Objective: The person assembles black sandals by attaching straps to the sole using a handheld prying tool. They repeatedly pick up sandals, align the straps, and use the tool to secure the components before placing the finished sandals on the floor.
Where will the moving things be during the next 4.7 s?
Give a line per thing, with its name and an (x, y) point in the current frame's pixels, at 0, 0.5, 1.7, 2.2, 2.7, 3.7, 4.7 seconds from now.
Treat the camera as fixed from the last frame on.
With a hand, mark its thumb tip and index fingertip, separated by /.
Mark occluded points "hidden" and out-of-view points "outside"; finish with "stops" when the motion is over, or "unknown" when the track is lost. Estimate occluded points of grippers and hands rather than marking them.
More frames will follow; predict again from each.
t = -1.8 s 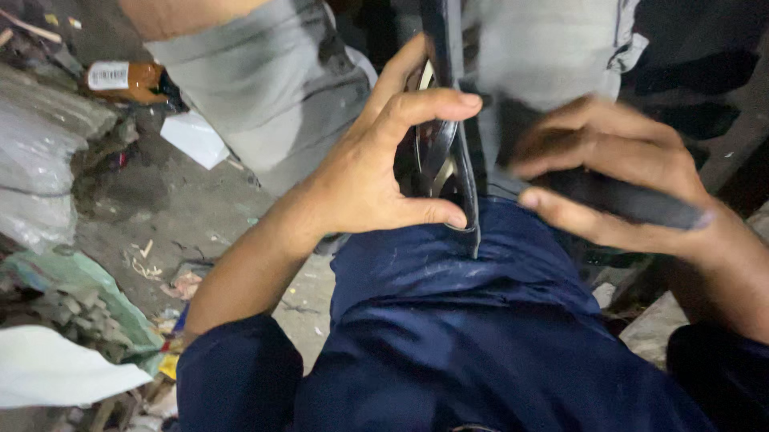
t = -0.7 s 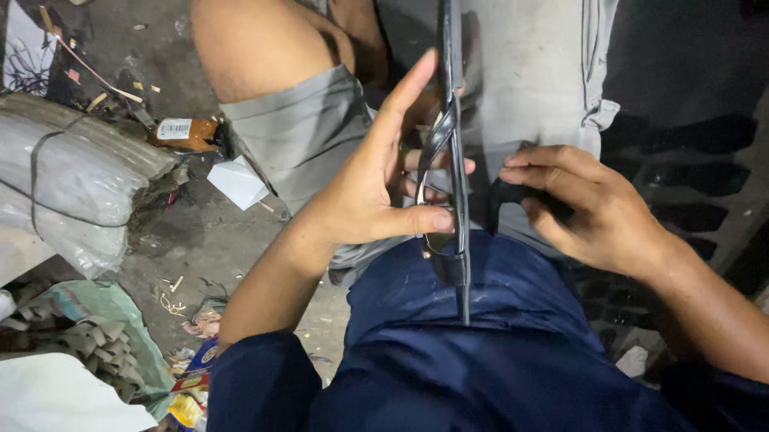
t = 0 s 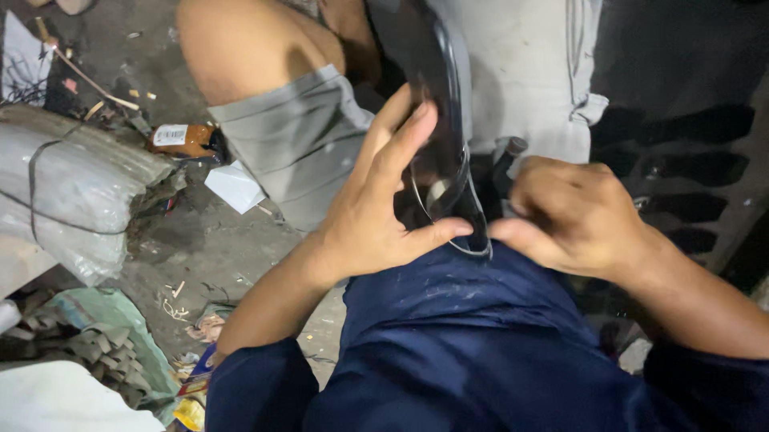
black strappy sandal: (445, 132) (448, 144) (499, 160) (586, 32) (543, 16) (572, 2) (562, 12)
left hand: (462, 235)/(432, 110) (458, 220)/(422, 116) (482, 208)/(562, 143) (485, 246)/(511, 238) outside outside (566, 1)/outside
right hand: (494, 234)/(533, 214) (468, 240)/(515, 217) (624, 186)/(592, 155) (590, 70)/(586, 73) (518, 109)/(512, 110) (591, 30)/(604, 26) (584, 49)/(551, 52)

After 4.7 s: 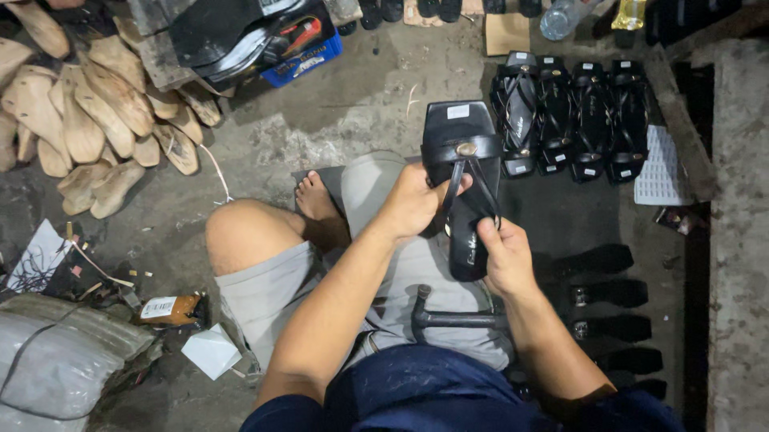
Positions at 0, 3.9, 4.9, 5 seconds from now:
black strappy sandal: (464, 186) (534, 107) stops
left hand: (465, 180)/(467, 171) (217, 53)/(187, 29) (227, 73)/(193, 47) (229, 75)/(201, 56)
right hand: (477, 210)/(460, 210) (265, 44)/outside (278, 50)/(264, 13) (282, 47)/(274, 17)

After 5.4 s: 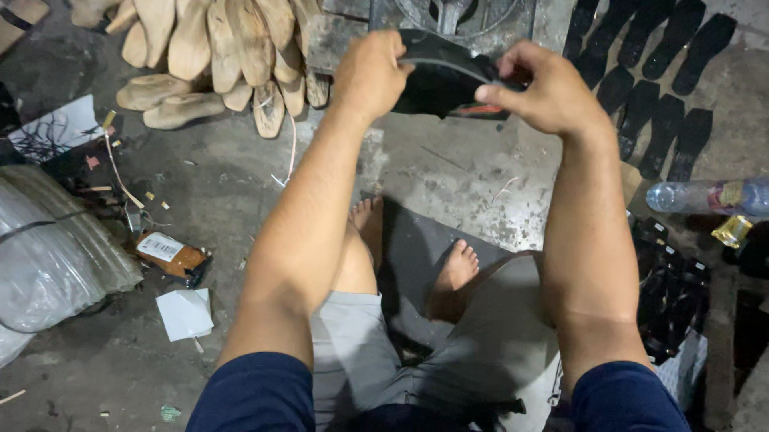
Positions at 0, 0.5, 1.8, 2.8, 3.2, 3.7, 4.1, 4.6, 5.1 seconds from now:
black rubber outsole: (447, 66) (532, 24) (504, 49) outside (614, 121) (492, 316) (498, 332) stops
strapped sandal upper with tan underside: hidden hidden hidden hidden hidden hidden hidden (641, 202) (520, 152)
left hand: (410, 69)/(398, 56) (419, 112)/(407, 10) (439, 96)/(436, 59) (401, 23)/outside (490, 135)/(487, 125) (447, 283)/(444, 278) (457, 256)/(454, 235) (631, 208)/(682, 162) (525, 142)/(535, 117)
right hand: (479, 96)/(503, 73) (515, 44)/(557, 19) (525, 73)/(569, 12) (558, 83)/(594, 42) (719, 231)/(731, 224) unknown

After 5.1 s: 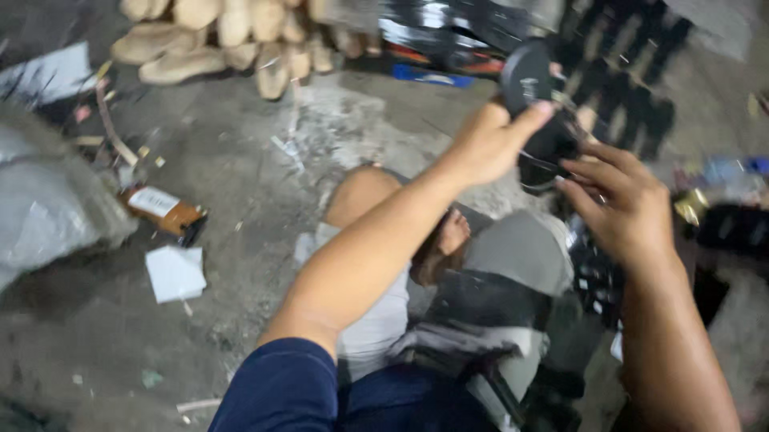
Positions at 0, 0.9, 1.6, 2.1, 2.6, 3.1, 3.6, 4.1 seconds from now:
strapped sandal upper with tan underside: (538, 118) hidden outside (518, 95) (490, 334) (497, 355) (509, 347) (497, 343)
left hand: (546, 106)/(554, 84) (550, 147)/(524, 123) (539, 148)/(510, 123) (473, 47)/(430, 1) (523, 294)/(529, 259) (527, 316)/(530, 282) (498, 332)/(489, 332) (499, 320)/(493, 310)

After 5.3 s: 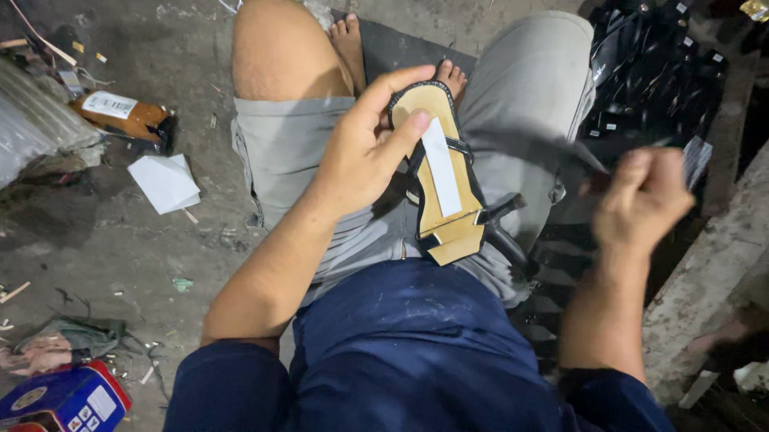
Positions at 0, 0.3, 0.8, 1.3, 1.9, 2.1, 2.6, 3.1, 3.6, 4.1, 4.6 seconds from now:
black rubber outsole: (565, 156) (679, 190) (475, 227) (474, 231) (474, 235) (470, 231) (519, 170) (511, 199) (510, 216) (507, 211) (492, 207)
strapped sandal upper with tan underside: (440, 172) (444, 169) (446, 166) (445, 205) (444, 201) (439, 215) (527, 120) (490, 151) (506, 162) (494, 175) (518, 164)
left hand: (423, 116)/(428, 76) (428, 108)/(442, 70) (411, 133)/(469, 113) (439, 168)/(478, 127) (457, 191)/(476, 112) (436, 168)/(443, 92) (399, 214)/(395, 148) (462, 237)/(448, 187) (469, 225)/(455, 189) (468, 212)/(457, 173) (501, 186)/(518, 147)
right hand: (637, 148)/(633, 162) (677, 185)/(681, 189) (496, 201)/(506, 167) (491, 202)/(500, 167) (487, 212)/(503, 179) (494, 219)/(511, 189) (625, 145)/(626, 149) (562, 151)/(572, 151) (570, 174)/(598, 155) (571, 166)/(584, 164) (550, 176)/(568, 164)

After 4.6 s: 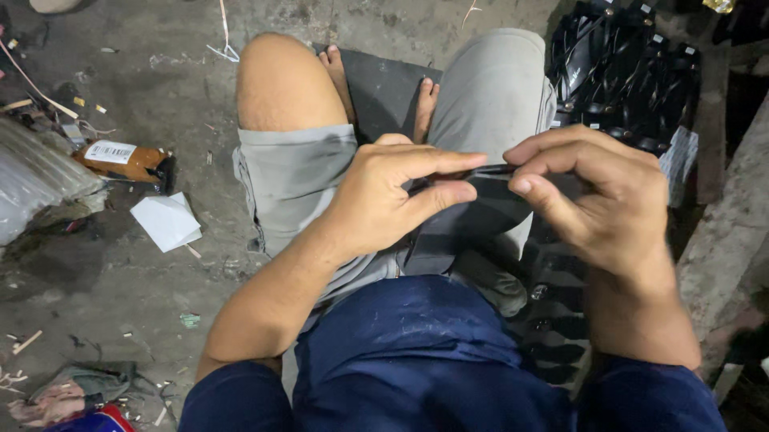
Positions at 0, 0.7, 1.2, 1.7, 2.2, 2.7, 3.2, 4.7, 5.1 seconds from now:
black rubber outsole: (469, 216) (468, 200) (433, 163) (440, 154) (451, 147) (458, 148) (468, 148) (450, 186) (448, 179)
strapped sandal upper with tan underside: (481, 174) (482, 157) (431, 203) (437, 176) (447, 168) (454, 167) (470, 162) (440, 223) (440, 216)
left hand: (467, 197)/(477, 159) (459, 169)/(453, 157) (329, 99)/(312, 64) (501, 191)/(505, 155) (517, 182)/(511, 163) (514, 179)/(506, 164) (507, 172)/(497, 155) (410, 266)/(385, 235) (401, 253)/(379, 218)
right hand: (513, 182)/(528, 170) (514, 169)/(524, 157) (511, 219)/(519, 191) (499, 200)/(514, 169) (512, 195)/(518, 173) (533, 193)/(528, 175) (541, 186)/(533, 168) (419, 275)/(411, 237) (424, 237)/(429, 209)

